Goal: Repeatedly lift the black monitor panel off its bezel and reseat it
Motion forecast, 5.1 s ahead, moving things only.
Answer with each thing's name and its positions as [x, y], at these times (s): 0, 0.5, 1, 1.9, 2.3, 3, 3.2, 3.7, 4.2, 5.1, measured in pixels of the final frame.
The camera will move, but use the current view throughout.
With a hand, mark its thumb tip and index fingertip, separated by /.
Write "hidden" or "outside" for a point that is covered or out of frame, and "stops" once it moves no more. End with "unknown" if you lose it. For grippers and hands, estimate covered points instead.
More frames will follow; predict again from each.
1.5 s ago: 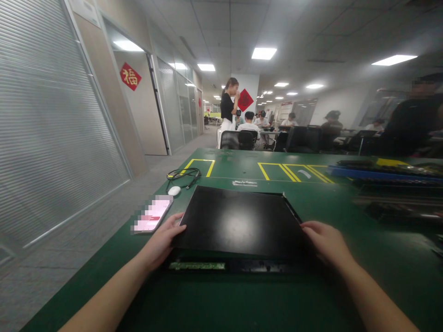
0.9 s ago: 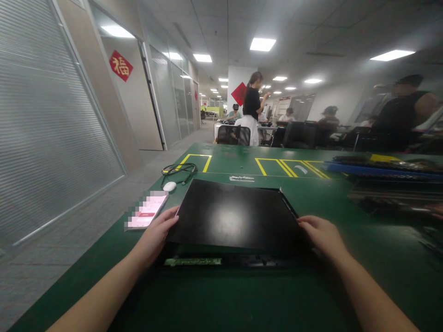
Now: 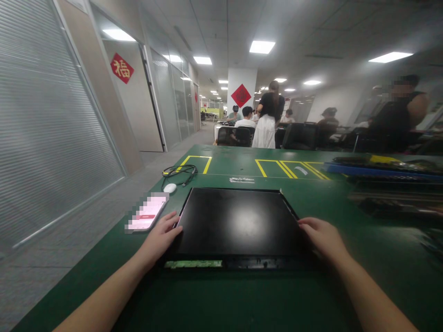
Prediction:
left hand: [182, 225]/[186, 219] [183, 229]/[186, 222] [183, 229]/[186, 221] [185, 232]/[186, 221] [184, 231]/[187, 220] [183, 234]/[186, 222] [183, 234]/[187, 224] [185, 234]/[186, 224] [186, 232]/[186, 218] [176, 255]/[187, 233]

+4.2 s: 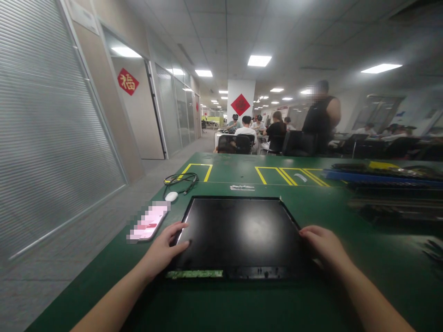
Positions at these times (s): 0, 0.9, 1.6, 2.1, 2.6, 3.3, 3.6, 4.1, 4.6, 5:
left hand: [188, 241]/[188, 226] [178, 264]/[188, 242] [179, 265]/[194, 251] [177, 266]/[192, 243] [175, 263]/[193, 242] [173, 261]/[191, 241] [172, 260]/[192, 246] [174, 258]/[190, 240] [178, 255]/[185, 231] [181, 242]/[181, 233]

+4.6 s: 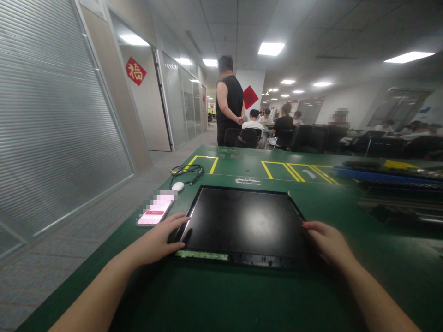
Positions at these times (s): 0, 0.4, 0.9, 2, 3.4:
left hand: [184, 241]/[190, 219] [187, 229]/[187, 221] [185, 227]/[192, 219] [190, 219]/[188, 209] [194, 222]/[194, 214]

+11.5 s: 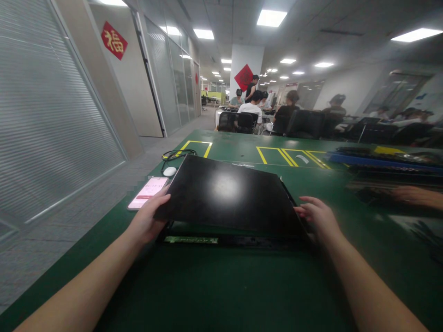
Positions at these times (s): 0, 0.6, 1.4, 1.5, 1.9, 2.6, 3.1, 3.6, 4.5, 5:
left hand: [174, 196]/[180, 183] [176, 196]/[181, 184] [180, 199]/[185, 187] [180, 199]/[186, 188] [181, 199]/[186, 189] [180, 200]/[183, 191] stops
right hand: [301, 206]/[299, 199] [302, 206]/[300, 200] [301, 206]/[299, 203] [301, 207]/[299, 203] [302, 207]/[300, 203] [301, 208]/[299, 205] [302, 209]/[299, 205] [299, 210]/[297, 208] stops

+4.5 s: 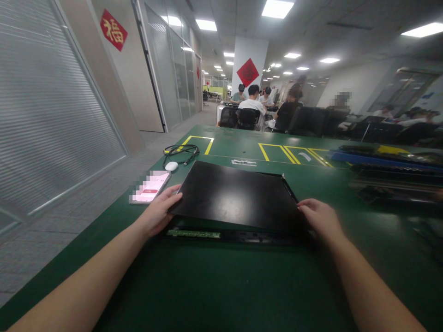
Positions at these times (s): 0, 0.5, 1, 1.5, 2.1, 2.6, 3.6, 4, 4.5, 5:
left hand: [185, 196]/[187, 186] [184, 197]/[187, 187] [183, 198]/[186, 187] [183, 198]/[186, 188] [183, 198]/[187, 188] [186, 200]/[186, 189] [188, 200]/[186, 190] [192, 205]/[188, 193] stops

